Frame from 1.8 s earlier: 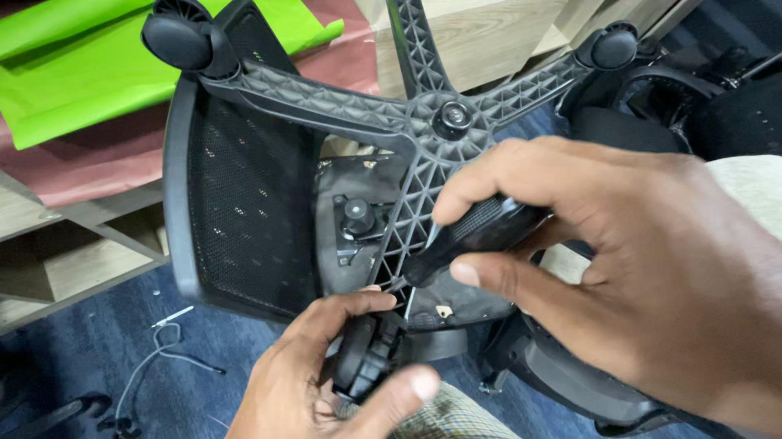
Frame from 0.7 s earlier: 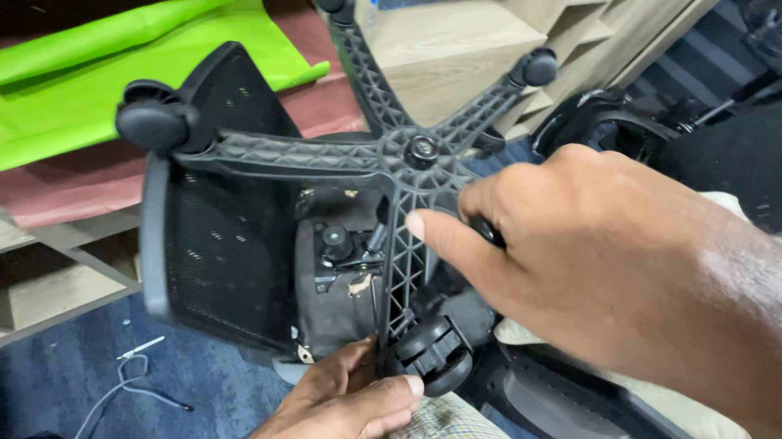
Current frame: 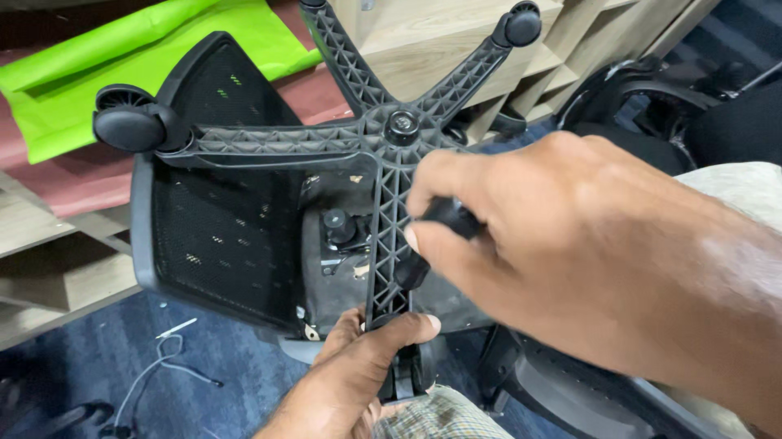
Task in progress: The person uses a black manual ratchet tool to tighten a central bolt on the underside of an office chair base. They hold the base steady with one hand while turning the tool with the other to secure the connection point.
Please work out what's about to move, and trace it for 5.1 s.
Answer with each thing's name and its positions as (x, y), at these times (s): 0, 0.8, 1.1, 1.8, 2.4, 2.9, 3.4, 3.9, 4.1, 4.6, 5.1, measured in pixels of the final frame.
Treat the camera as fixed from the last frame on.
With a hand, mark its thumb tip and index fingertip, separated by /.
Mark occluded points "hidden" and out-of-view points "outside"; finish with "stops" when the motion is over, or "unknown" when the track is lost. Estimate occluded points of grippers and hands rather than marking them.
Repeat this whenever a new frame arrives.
black-handled screwdriver: (430, 241) (445, 241) (440, 242) (424, 249) (427, 270) (398, 265) (405, 276) (399, 260) (414, 255) (410, 262) (380, 258)
black five-legged office chair base with casters: (400, 137) (405, 139) (407, 132) (380, 130) (368, 142) (367, 143) (372, 142) (365, 144) (361, 146) (361, 147) (362, 152)
left hand: (421, 327)/(396, 312) (434, 330)/(404, 323) (428, 333)/(406, 321) (409, 349)/(397, 318) (404, 356)/(397, 321) (399, 346)/(389, 326) (395, 345)/(388, 329) (386, 345)/(377, 325) (385, 347)/(372, 326) (385, 347)/(364, 316) (377, 353)/(343, 296)
right hand: (477, 261)/(438, 230) (392, 251)/(383, 151) (420, 263)/(416, 235) (379, 277)/(382, 178) (401, 245)/(432, 222) (339, 286)/(361, 229) (364, 304)/(355, 228) (359, 261)/(370, 203) (402, 252)/(412, 201) (390, 277)/(397, 230) (362, 271)/(346, 216)

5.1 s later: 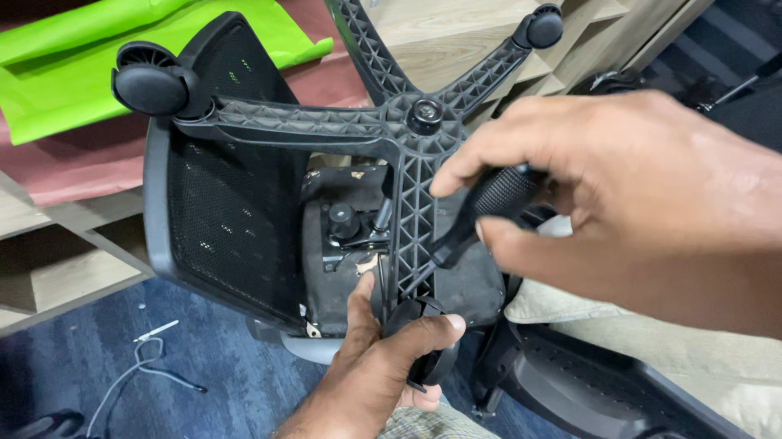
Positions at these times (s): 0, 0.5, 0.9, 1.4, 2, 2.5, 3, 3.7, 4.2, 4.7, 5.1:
black-handled screwdriver: (481, 213) (473, 214) (453, 221) (462, 233) (469, 236) (448, 234) (451, 220) (463, 237) (503, 231) (513, 226) (518, 225)
left hand: (449, 323)/(387, 276) (424, 320)/(366, 280) (417, 318)/(383, 289) (417, 324)/(346, 316) (426, 408)/(421, 336) (413, 330)/(366, 323) (413, 326)/(388, 314) (435, 369)/(418, 307) (415, 312)/(409, 323) (413, 322)/(408, 316) (414, 324)/(410, 318)
right hand: (468, 226)/(439, 174) (434, 227)/(423, 167) (416, 251)/(398, 168) (438, 235)/(439, 198) (456, 231)/(445, 188) (438, 243)/(407, 177) (437, 244)/(411, 166) (440, 235)/(428, 194) (467, 267)/(447, 232) (510, 259)/(503, 231) (489, 254)/(489, 226)

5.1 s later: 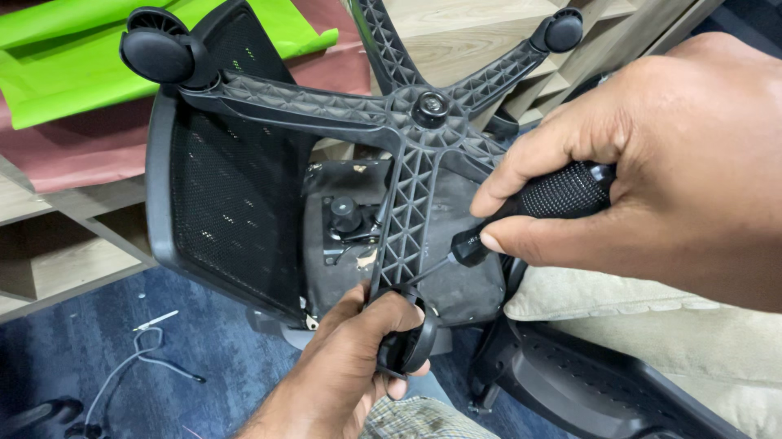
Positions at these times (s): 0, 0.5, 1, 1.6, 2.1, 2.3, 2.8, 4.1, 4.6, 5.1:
black-handled screwdriver: (525, 210) (499, 238) (499, 226) (504, 217) (502, 228) (504, 212) (508, 225) (507, 206) (509, 219) (507, 215)
left hand: (416, 310)/(412, 306) (421, 310)/(417, 299) (440, 305)/(407, 285) (442, 314)/(419, 289) (441, 316)/(415, 284) (440, 317)/(416, 288) (441, 315)/(421, 291) (439, 310)/(414, 289) stops
right hand: (495, 239)/(496, 211) (460, 269)/(437, 239) (479, 249)/(440, 189) (480, 216)/(483, 155) (465, 235)/(454, 177) (503, 241)/(509, 184) (512, 225)/(504, 194) (465, 233)/(451, 167) (507, 242)/(480, 177) (502, 229)/(493, 198)

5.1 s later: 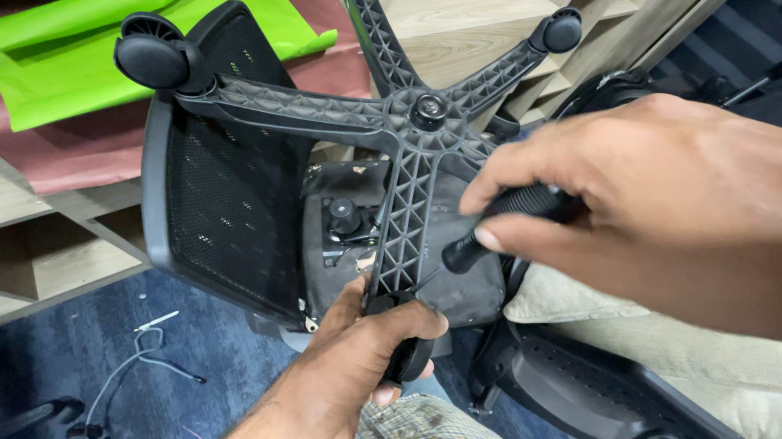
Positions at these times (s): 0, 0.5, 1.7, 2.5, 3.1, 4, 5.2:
black-handled screwdriver: (501, 222) (523, 206) (464, 205) (506, 207) (534, 208) (571, 174) (547, 186)
black five-legged office chair base with casters: (426, 121) (426, 120) (426, 117) (459, 114) (475, 108) (472, 98) (470, 107)
left hand: (435, 320)/(413, 293) (436, 325)/(410, 289) (432, 320)/(414, 296) (453, 317)/(398, 286) (454, 311)/(395, 279) (455, 307)/(387, 281) (478, 308)/(409, 281)
right hand: (496, 236)/(488, 205) (489, 230)/(495, 190) (463, 221)/(439, 164) (517, 234)/(473, 184) (525, 188)/(468, 147) (547, 193)/(487, 110) (540, 194)/(484, 122)

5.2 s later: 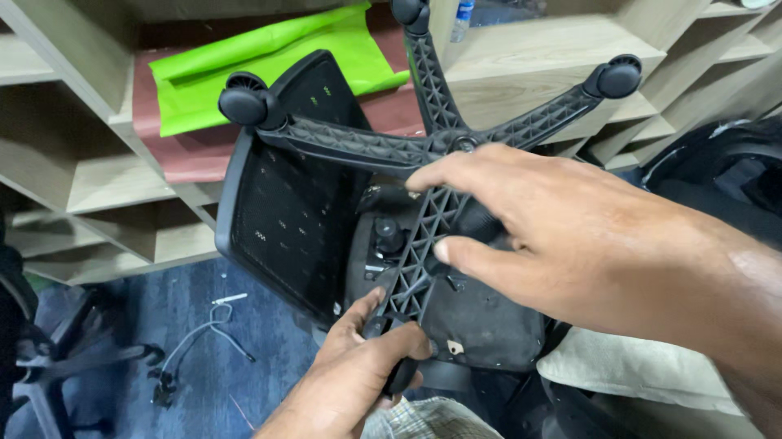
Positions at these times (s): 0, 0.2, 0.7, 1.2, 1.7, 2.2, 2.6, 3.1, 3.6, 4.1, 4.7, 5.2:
black-handled screwdriver: (462, 239) (470, 249) (449, 234) (427, 244) (440, 239) (408, 239) (405, 246) (406, 238) (436, 228) (439, 235) (463, 225) (481, 229)
black five-legged office chair base with casters: (458, 154) (461, 147) (460, 146) (453, 146) (449, 153) (426, 154) (424, 151) (442, 158) (443, 158) (458, 148) (446, 155) (444, 154)
left hand: (424, 338)/(389, 302) (428, 334)/(393, 277) (424, 338)/(391, 282) (418, 343)/(388, 278) (400, 360)/(407, 315) (380, 352)/(372, 285) (372, 343)/(368, 280) (388, 346)/(377, 286) (397, 335)/(376, 289) (400, 332)/(371, 290) (392, 349)/(375, 294) (389, 350)/(374, 293)
right hand: (442, 246)/(421, 177) (452, 247)/(437, 187) (425, 235)/(416, 180) (440, 272)/(409, 213) (445, 245)/(455, 205) (400, 233)/(402, 194) (394, 238)/(402, 207) (394, 252)/(386, 190) (416, 215)/(429, 173) (410, 234)/(386, 174) (450, 246)/(462, 224) (470, 250)/(484, 229)

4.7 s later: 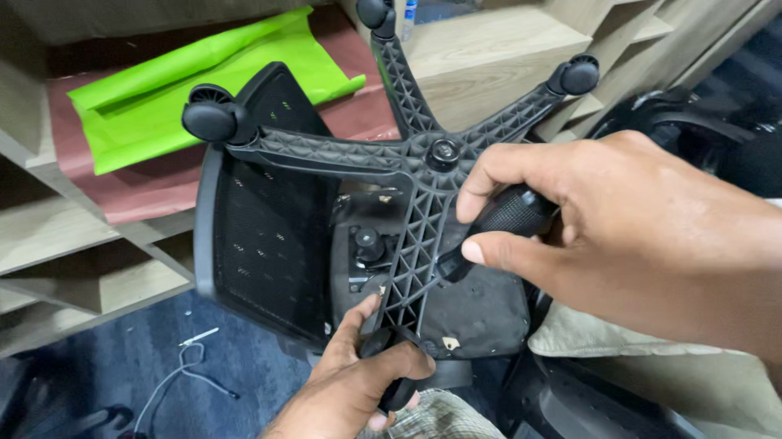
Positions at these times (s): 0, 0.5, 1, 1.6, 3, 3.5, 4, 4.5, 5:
black-handled screwdriver: (491, 232) (505, 233) (514, 240) (461, 254) (452, 241) (454, 248) (445, 237) (452, 236) (447, 244)
left hand: (423, 364)/(383, 310) (420, 365)/(382, 308) (420, 366)/(392, 317) (418, 365)/(397, 316) (409, 396)/(415, 342) (411, 385)/(415, 330) (418, 368)/(399, 313) (415, 367)/(399, 312) (416, 362)/(403, 314)
right hand: (485, 254)/(487, 230) (501, 254)/(505, 232) (510, 264)/(514, 240) (443, 278)/(416, 237) (453, 246)/(464, 227) (433, 244)/(431, 227) (446, 270)/(423, 214) (456, 236)/(453, 204) (427, 249)/(398, 205)

